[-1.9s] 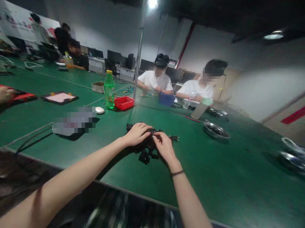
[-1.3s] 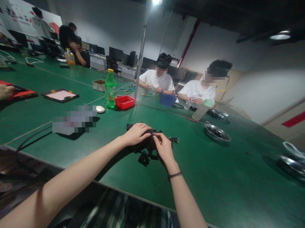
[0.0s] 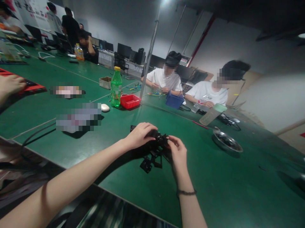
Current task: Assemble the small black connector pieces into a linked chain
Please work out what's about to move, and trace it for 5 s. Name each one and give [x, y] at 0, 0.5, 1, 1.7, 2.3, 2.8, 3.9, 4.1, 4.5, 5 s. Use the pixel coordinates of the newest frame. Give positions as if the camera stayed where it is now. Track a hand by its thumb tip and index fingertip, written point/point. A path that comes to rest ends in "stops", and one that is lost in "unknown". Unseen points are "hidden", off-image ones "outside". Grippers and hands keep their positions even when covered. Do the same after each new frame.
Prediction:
small black connector piece: [160, 137] [160, 137] [160, 137] [161, 138] [162, 139] [167, 139] stops
left hand: [156, 139]/[157, 131] [154, 138]/[156, 132] [155, 137]/[158, 130] [157, 142]/[158, 132] [156, 141]/[159, 131] [150, 137]/[155, 133] [150, 135]/[156, 131] [149, 134]/[156, 132] [152, 136]/[157, 132] [152, 134]/[157, 126]
right hand: [168, 140]/[168, 137] [167, 139]/[165, 136] [164, 140]/[164, 135] [161, 144]/[163, 134] [161, 144]/[164, 135] [165, 142]/[170, 138] stops

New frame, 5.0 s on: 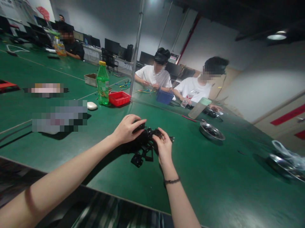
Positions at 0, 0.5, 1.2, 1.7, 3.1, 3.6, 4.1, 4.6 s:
pile of black connector pieces: [143, 144] [143, 144] [143, 144] [143, 144] [143, 144] [143, 144] [144, 139] [143, 137]
small black connector piece: [156, 133] [156, 133] [156, 134] [155, 134] [155, 134] [162, 134] [174, 135] [169, 136]
left hand: [142, 129]/[146, 121] [142, 128]/[146, 121] [142, 129]/[146, 123] [142, 133]/[146, 126] [142, 142]/[150, 135] [140, 138]/[148, 132] [147, 160]/[155, 142] [148, 171]/[158, 157]
right hand: [153, 135]/[158, 128] [153, 133]/[158, 129] [158, 131]/[158, 128] [156, 132]/[156, 128] [153, 133]/[157, 129] [162, 131]/[164, 129] [175, 133]/[177, 132] [169, 134]/[169, 133]

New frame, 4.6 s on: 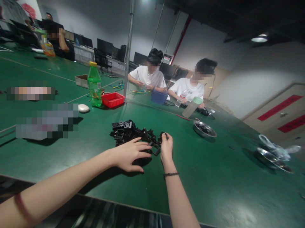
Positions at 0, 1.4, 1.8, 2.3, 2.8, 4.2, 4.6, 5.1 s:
pile of black connector pieces: [137, 138] [137, 135] [135, 133] [135, 133] [135, 133] [136, 132] stops
small black connector piece: [164, 136] [159, 134] [157, 132] [162, 132] [160, 134] [153, 137] stops
left hand: [143, 172]/[153, 157] [142, 152]/[145, 147] [142, 150]/[144, 143] [141, 148]/[143, 141] [140, 151]/[145, 136] [128, 149]/[129, 138] [128, 146]/[129, 139] [129, 144]/[130, 137]
right hand: [164, 133]/[164, 133] [161, 132]/[160, 130] [160, 130]/[158, 128] [165, 130]/[164, 131] [163, 131]/[163, 129] [153, 131]/[152, 135] stops

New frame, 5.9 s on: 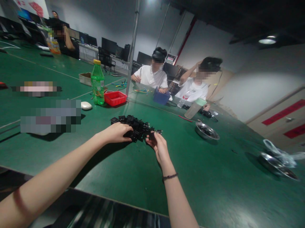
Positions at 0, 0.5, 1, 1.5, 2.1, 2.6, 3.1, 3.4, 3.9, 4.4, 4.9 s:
small black connector piece: [152, 136] [156, 135] [151, 136] [148, 138] [145, 139] [147, 138] [150, 136] [152, 135] [155, 134] [154, 135] [151, 136]
left hand: [131, 140]/[132, 132] [131, 140]/[132, 132] [130, 138]/[133, 131] [130, 136]/[132, 128] [130, 134]/[131, 126] [130, 134]/[132, 126] [130, 134]/[132, 125] [130, 135]/[132, 125] [134, 135]/[136, 127] [134, 136]/[139, 128] [137, 140]/[142, 127]
right hand: [153, 131]/[151, 132] [157, 131]/[157, 131] [153, 131]/[152, 132] [147, 135]/[144, 135] [143, 138]/[140, 136] [145, 136]/[143, 135] [150, 133]/[148, 132] [155, 131]/[152, 130] [158, 130]/[154, 130] [157, 131]/[152, 130] [154, 131]/[148, 130]

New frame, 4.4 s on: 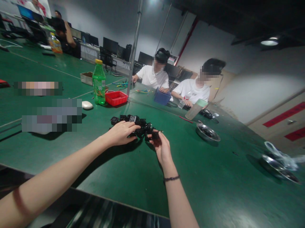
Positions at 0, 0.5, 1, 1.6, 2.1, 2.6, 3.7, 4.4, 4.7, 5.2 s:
small black connector piece: [155, 136] [152, 137] [151, 137] [150, 137] [150, 137] [150, 137] [148, 138] [144, 137] [143, 137] [142, 137]
left hand: [135, 136]/[140, 128] [137, 141]/[143, 128] [139, 144]/[144, 129] stops
right hand: [158, 131]/[153, 130] [155, 132]/[149, 131] [154, 133]/[148, 131] [154, 133]/[148, 131] [154, 133]/[148, 131] [153, 133]/[149, 131] [148, 137]/[147, 133] [144, 140]/[145, 133] [143, 142]/[145, 134] [141, 144]/[144, 134]

